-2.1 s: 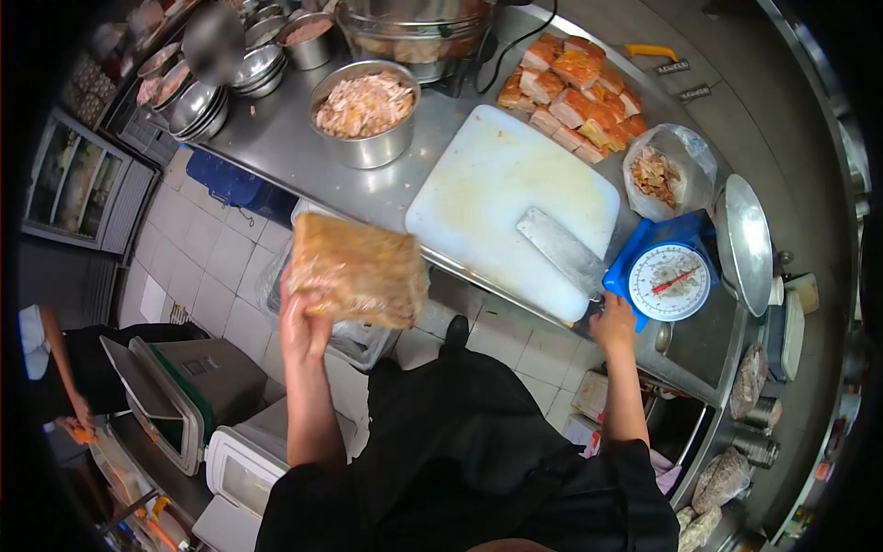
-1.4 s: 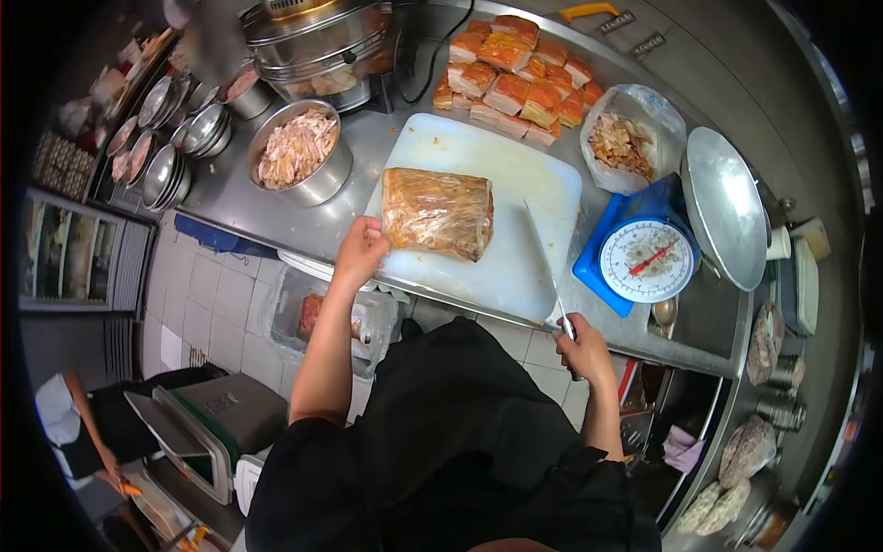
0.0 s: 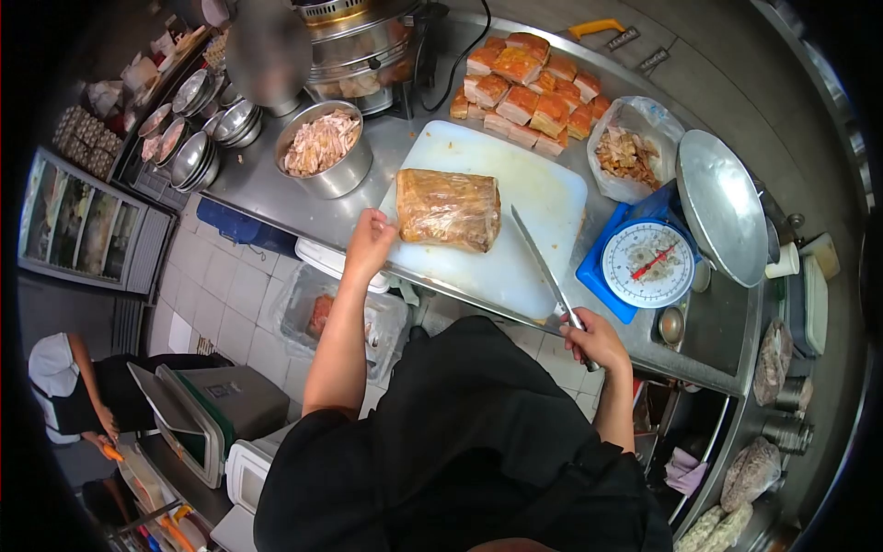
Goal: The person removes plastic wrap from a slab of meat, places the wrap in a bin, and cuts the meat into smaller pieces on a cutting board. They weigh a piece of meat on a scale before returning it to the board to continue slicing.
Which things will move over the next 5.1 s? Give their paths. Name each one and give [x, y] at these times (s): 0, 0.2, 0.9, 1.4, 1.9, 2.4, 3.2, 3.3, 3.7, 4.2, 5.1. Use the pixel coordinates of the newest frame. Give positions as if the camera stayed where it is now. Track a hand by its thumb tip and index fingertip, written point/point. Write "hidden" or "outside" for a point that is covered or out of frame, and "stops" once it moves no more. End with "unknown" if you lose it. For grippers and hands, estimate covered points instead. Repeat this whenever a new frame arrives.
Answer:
slab of roast pork belly: [447, 210] [447, 210] [486, 180] [524, 194] [486, 194] [494, 182] [501, 186] [503, 185] [514, 187] [467, 209] [467, 209]
steel cleaver: [542, 268] [544, 265] [530, 238] [571, 261] [553, 261] [546, 236] [549, 235] [548, 238] [534, 271] [544, 292] [553, 258]
clear plastic wrap: [444, 211] [443, 212] [471, 175] [499, 166] [451, 201] [471, 169] [452, 209] [466, 188] [471, 173] [417, 234] [364, 145]
left hand: [393, 220]/[383, 218] [399, 218]/[402, 226] [433, 158]/[440, 166] [456, 119]/[461, 125] [444, 205]/[427, 174] [457, 142]/[459, 143] [464, 196]/[465, 204] [471, 173]/[476, 181] [437, 164]/[444, 174] [362, 224]/[368, 220] [334, 109]/[340, 89]
right hand: [564, 327]/[563, 321] [564, 327]/[563, 320] [537, 298]/[533, 294] [572, 315]/[564, 307] [555, 318]/[552, 312] [546, 297]/[544, 290] [556, 289]/[559, 282] [553, 293]/[554, 288] [546, 309]/[535, 309] [580, 331]/[559, 332] [556, 317]/[555, 315]

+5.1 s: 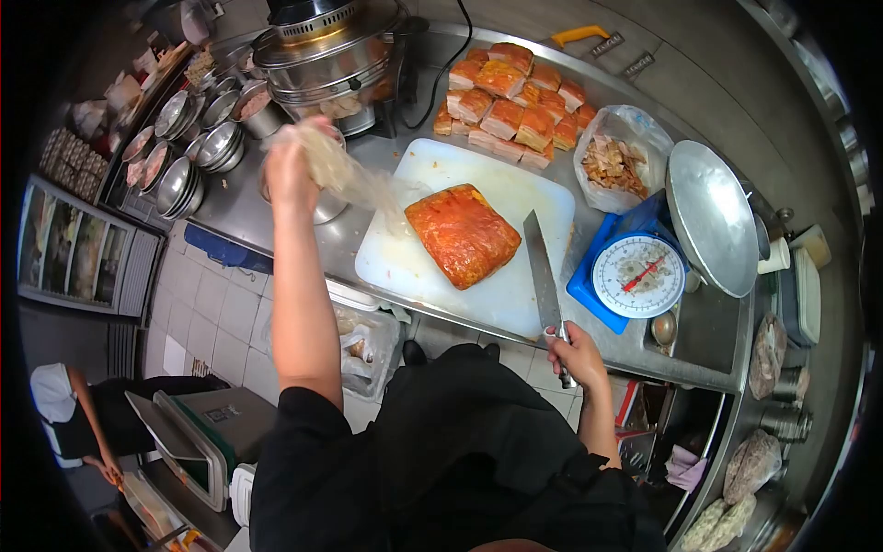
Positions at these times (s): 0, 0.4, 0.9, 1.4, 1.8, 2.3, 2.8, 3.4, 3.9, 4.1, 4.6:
steel cleaver: [544, 279] [540, 273] [542, 268] [541, 253] [538, 243] [545, 250] stops
clear plastic wrap: [348, 175] [419, 257] [354, 189] [332, 310] [346, 381] [357, 461] [344, 533] [278, 546] [291, 518] stops
left hand: [314, 139]/[319, 118] [410, 227]/[413, 190] [322, 182]/[331, 166] [303, 302]/[307, 290] [319, 394]/[324, 385] [339, 501]/[338, 491] outside outside [295, 544]/[299, 543] [288, 544]/[290, 542] [282, 486]/[285, 483]
right hand: [548, 336]/[548, 333] [550, 330]/[551, 328] [547, 329]/[557, 320] [545, 312]/[559, 300] [543, 304]/[555, 289] [415, 383]/[417, 375] [424, 401]/[424, 393] [330, 446]/[333, 440] [342, 435]/[346, 429] [361, 465]/[366, 459] [462, 461]/[468, 459]

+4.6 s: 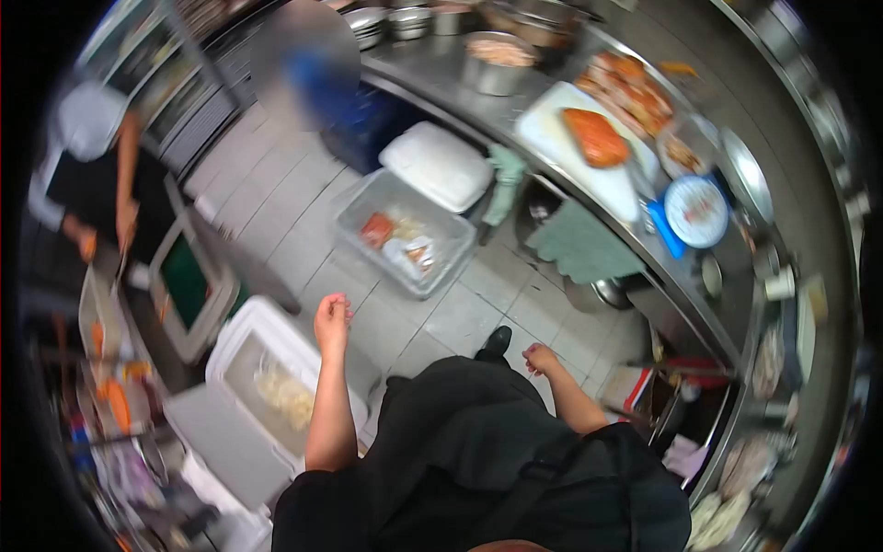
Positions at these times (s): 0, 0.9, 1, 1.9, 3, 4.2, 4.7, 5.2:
slab of roast pork belly: [595, 137] [596, 138] [597, 139] [584, 159] stops
steel cleaver: [640, 185] [640, 185] [633, 169] [642, 191] [621, 135] [609, 153] [640, 159] [648, 193]
left hand: [340, 293]/[343, 293] [589, 152]/[617, 138] [596, 155]/[625, 140] [607, 120]/[595, 118] [614, 124]/[612, 122] [616, 120]/[612, 120] [615, 122]/[609, 122] [631, 148]/[633, 149]
right hand: [521, 350]/[525, 352] [648, 215]/[657, 212] [644, 205]/[653, 203] [656, 213]/[657, 216] [645, 137]/[647, 146] [629, 172]/[630, 172] [651, 175]/[648, 177] [655, 206]/[654, 209]

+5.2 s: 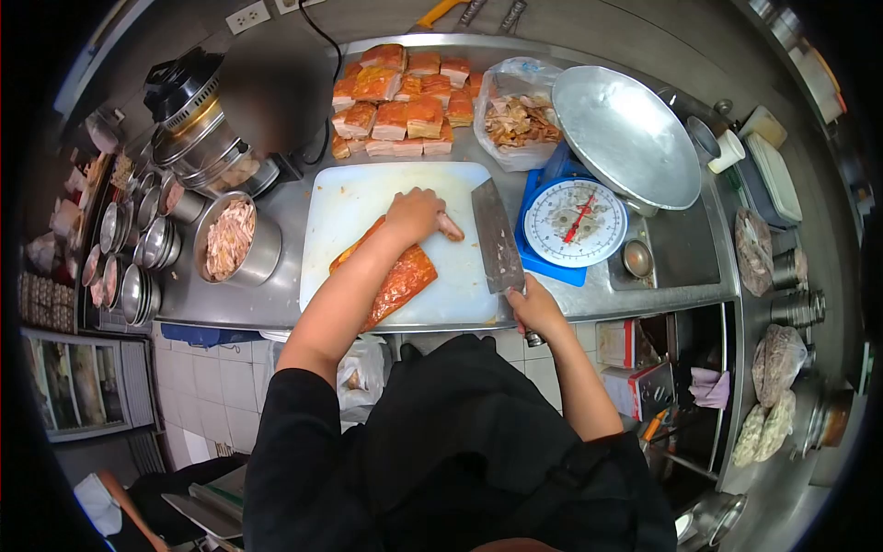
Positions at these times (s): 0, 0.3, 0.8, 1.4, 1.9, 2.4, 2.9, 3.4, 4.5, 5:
slab of roast pork belly: [396, 277] [396, 277] [396, 277] [396, 277] [396, 277] hidden hidden hidden [379, 269] [352, 249]
steel cleaver: [498, 241] [503, 244] [505, 181] [456, 224] [450, 228] [513, 268] [520, 281] [531, 290] [419, 223] [443, 241]
thin strip of pork trimming: [447, 225] [457, 198] [449, 201] [447, 201] [450, 200] [464, 198] [468, 191] [529, 95] hidden hidden
left hand: [434, 217]/[439, 210] [445, 194]/[438, 187] [422, 210]/[425, 199] [416, 214]/[415, 212] [417, 214]/[413, 203] [476, 199]/[464, 184] [466, 190]/[464, 185] [532, 80]/[520, 89] [361, 311]/[384, 322] [323, 256]/[334, 273]
right hand: [508, 289]/[513, 282] [510, 291]/[512, 289] [509, 255]/[523, 245] [480, 259]/[492, 254] [475, 266]/[484, 265] [523, 314]/[525, 316] [533, 334]/[532, 331] [544, 339]/[546, 347] [478, 247]/[473, 235] [494, 279]/[494, 264]

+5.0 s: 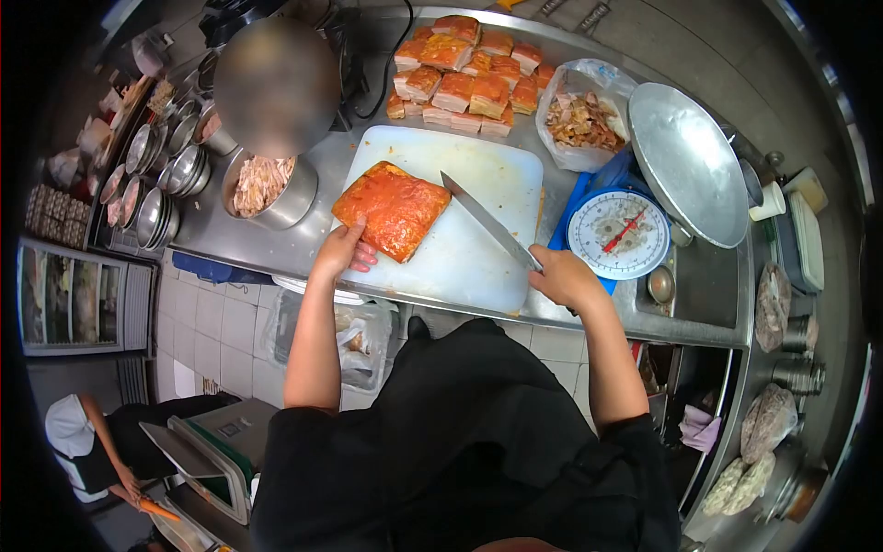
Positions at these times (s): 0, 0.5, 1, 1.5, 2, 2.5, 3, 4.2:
slab of roast pork belly: [390, 211] [394, 202] [443, 217] [443, 233] stops
steel cleaver: [488, 222] [460, 281] [542, 289] [514, 261] [514, 262] [520, 254] [441, 223] [428, 226]
left hand: [360, 212]/[366, 231] [392, 159]/[388, 159] [418, 155]/[427, 174] [367, 178]/[406, 183] [371, 179]/[409, 187] [373, 180]/[410, 190] [411, 194]/[415, 192] [410, 196]/[415, 190]
right hand: [532, 272]/[534, 257] [517, 328]/[519, 308] [565, 354]/[568, 353] [523, 321]/[530, 319] [524, 321]/[530, 320] [529, 317]/[535, 316] [469, 282]/[486, 275] [451, 286]/[468, 284]

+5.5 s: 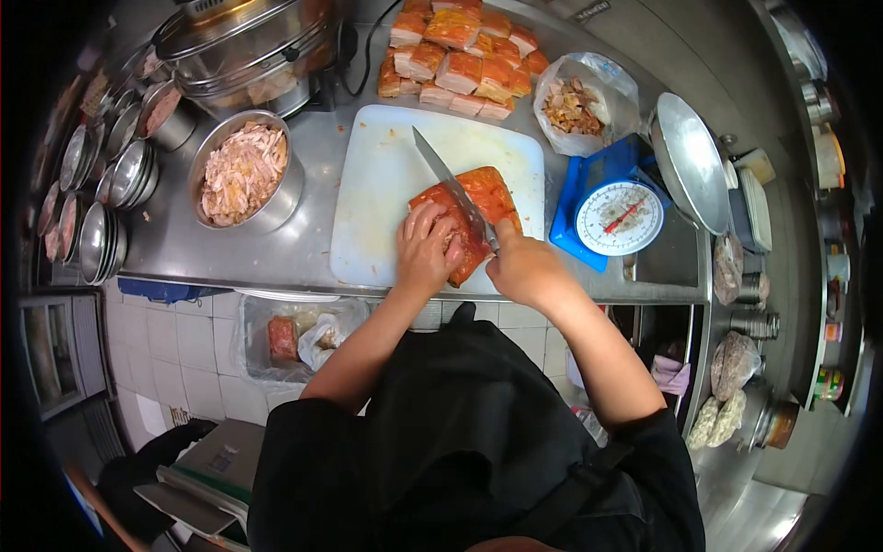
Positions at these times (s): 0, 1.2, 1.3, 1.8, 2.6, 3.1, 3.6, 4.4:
slab of roast pork belly: [465, 221] [472, 221] [471, 222] [426, 213] [433, 211] [431, 212] stops
steel cleaver: [454, 189] [476, 219] [467, 212] [491, 214] stops
left hand: [455, 237]/[451, 220] [457, 232]/[454, 219] [459, 234]/[455, 220] [422, 263]/[440, 240] [437, 232]/[422, 186] [441, 154]/[438, 168] [436, 144]/[451, 169] [410, 204]/[407, 198]
right hand: [494, 258]/[504, 237] [514, 290]/[522, 276] [504, 279]/[513, 266] [533, 277]/[537, 266] [535, 278]/[538, 264] [533, 279]/[537, 264] [533, 279]/[537, 266] [537, 294]/[545, 276]

